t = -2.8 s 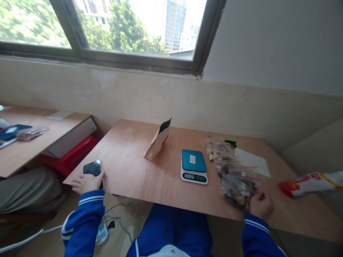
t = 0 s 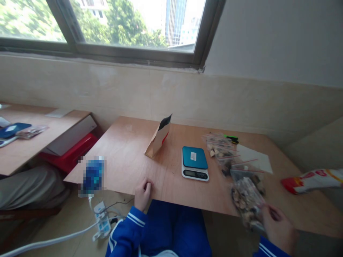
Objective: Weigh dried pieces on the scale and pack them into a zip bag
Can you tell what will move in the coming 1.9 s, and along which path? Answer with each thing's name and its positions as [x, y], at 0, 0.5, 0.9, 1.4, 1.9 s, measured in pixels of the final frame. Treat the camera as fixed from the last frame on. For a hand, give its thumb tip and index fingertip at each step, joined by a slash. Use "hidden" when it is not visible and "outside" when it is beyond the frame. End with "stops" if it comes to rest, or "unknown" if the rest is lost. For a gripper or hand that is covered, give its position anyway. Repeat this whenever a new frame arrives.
clear zip bag of dried pieces: [248, 203] [221, 184] [176, 185] [177, 190] [186, 191]
left hand: [149, 183]/[152, 186] [172, 197]/[177, 202] [179, 189]/[183, 193] [180, 192]/[182, 199] [174, 195]/[170, 207]
right hand: [263, 205]/[262, 207] [228, 189]/[228, 189] [181, 198]/[180, 203] [183, 193]/[182, 193] [199, 183]/[201, 188]

